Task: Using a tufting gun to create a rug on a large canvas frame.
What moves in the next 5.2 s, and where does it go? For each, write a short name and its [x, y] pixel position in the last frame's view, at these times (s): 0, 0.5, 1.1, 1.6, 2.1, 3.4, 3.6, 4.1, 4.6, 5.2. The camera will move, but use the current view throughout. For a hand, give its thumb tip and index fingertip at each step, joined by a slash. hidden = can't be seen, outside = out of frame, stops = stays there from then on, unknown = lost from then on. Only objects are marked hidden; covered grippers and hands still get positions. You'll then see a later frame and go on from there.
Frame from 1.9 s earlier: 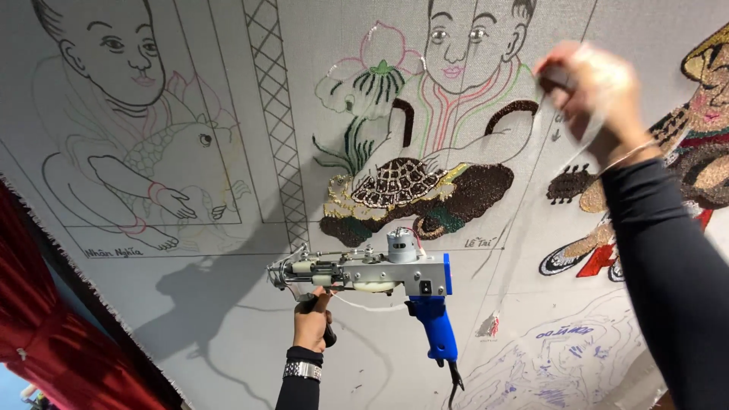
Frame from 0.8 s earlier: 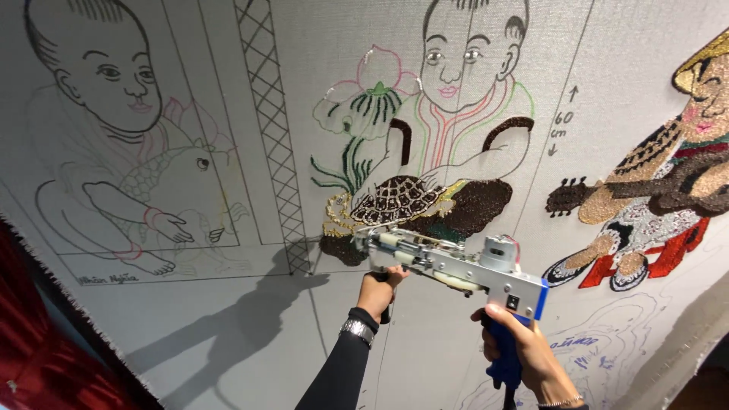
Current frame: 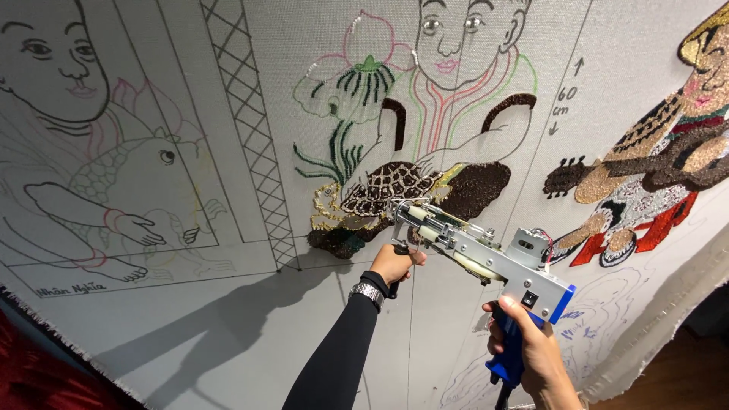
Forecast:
silver tufting gun with blue handle: [494, 257] [492, 258] [465, 247] [446, 244] [443, 253] [495, 260] [499, 256] [502, 257] [491, 255] [483, 252]
left hand: [424, 253]/[423, 260] [420, 254]/[419, 260] [409, 239]/[406, 245] [372, 230]/[361, 235] [361, 232]/[356, 233] [431, 249]/[429, 243] [437, 248]/[431, 242] [438, 251]/[437, 257] [426, 250]/[430, 254] [422, 245]/[420, 249]
right hand: [504, 301]/[488, 310] [499, 298]/[484, 310] [458, 288]/[462, 298] [434, 286]/[434, 290] [433, 282]/[420, 298] [515, 302]/[479, 310] [518, 300]/[482, 307] [523, 302]/[485, 308] [509, 295]/[474, 304] [495, 289]/[462, 299]

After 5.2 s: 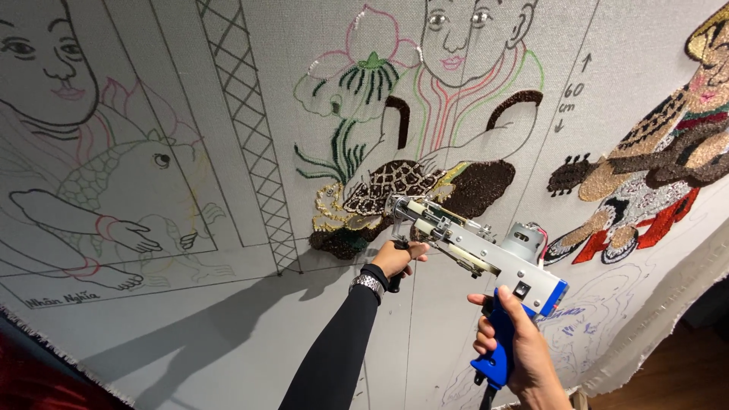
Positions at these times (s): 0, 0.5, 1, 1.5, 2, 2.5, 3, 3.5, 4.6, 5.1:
silver tufting gun with blue handle: [490, 252] [454, 245] [452, 249] [458, 247] [504, 255] [519, 261] [514, 263] stops
left hand: [426, 245]/[424, 249] [403, 234]/[393, 240] [387, 229]/[376, 237] [394, 231]/[384, 238] [439, 244]/[438, 243] [396, 213]/[388, 216] [380, 198]/[377, 202] [388, 212]/[380, 215] [384, 198]/[379, 200] [388, 218]/[385, 229]
right hand: [505, 290]/[470, 300] [445, 284]/[444, 294] [445, 283]/[440, 295] [457, 282]/[446, 291] [530, 299]/[492, 302] [549, 314]/[505, 307] [543, 320]/[502, 311] [542, 317]/[503, 309] stops

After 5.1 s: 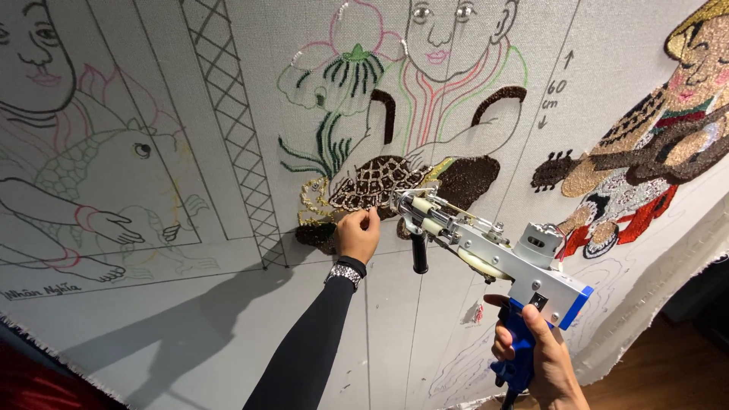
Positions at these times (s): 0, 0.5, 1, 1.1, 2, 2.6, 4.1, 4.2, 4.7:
silver tufting gun with blue handle: [499, 256] [490, 246] [487, 244] [486, 244] [488, 247] [488, 247] [440, 244] stops
left hand: [376, 210]/[373, 221] [427, 241]/[426, 244] [424, 246]/[423, 255] [424, 246]/[421, 255] [420, 241]/[420, 246] [418, 241]/[419, 245] [362, 226]/[353, 231] stops
right hand: [527, 305]/[493, 300] [518, 290]/[483, 290] [516, 286]/[483, 291] [513, 285]/[482, 292] [514, 287]/[483, 294] [514, 286]/[477, 289] [420, 290]/[417, 294] stops

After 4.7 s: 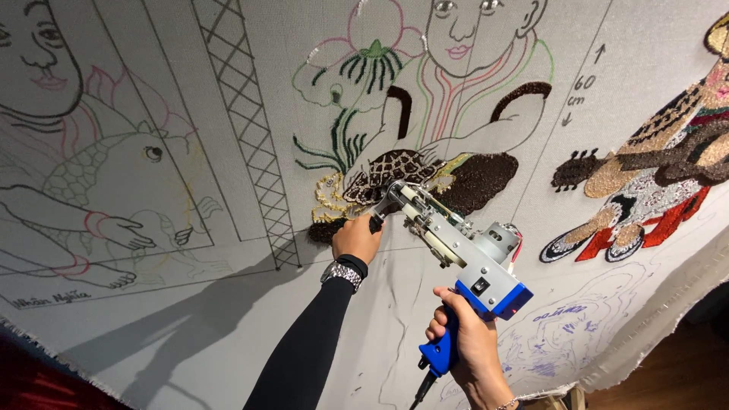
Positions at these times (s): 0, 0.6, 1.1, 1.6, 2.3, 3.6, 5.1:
silver tufting gun with blue handle: [465, 247] [463, 241] [459, 243] [456, 243] [472, 251] [509, 258] [460, 239]
left hand: [383, 225]/[373, 230] [391, 223]/[381, 230] [393, 220]/[383, 228] [396, 220]/[385, 230] [417, 229]/[412, 233] [441, 247]/[443, 250] [407, 219]/[405, 224]
right hand: [443, 295]/[442, 298] [452, 298]/[451, 299] [453, 300]/[454, 303] [455, 299]/[461, 301] [477, 313]/[488, 300] [513, 314]/[503, 297] [457, 295]/[457, 290]

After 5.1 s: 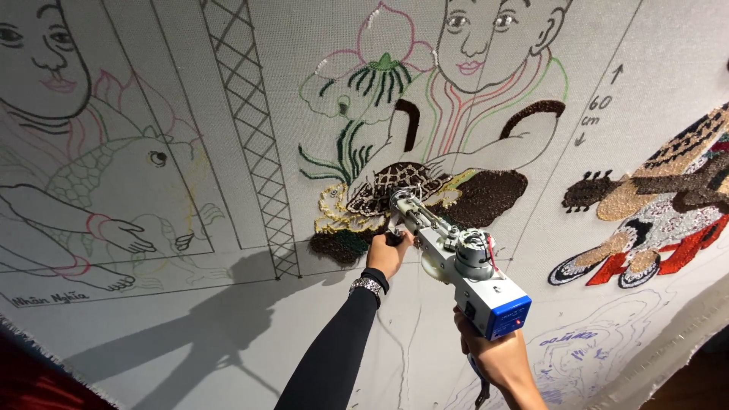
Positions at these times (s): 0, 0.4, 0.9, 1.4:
silver tufting gun with blue handle: [464, 260] [463, 268] [465, 265] [474, 272]

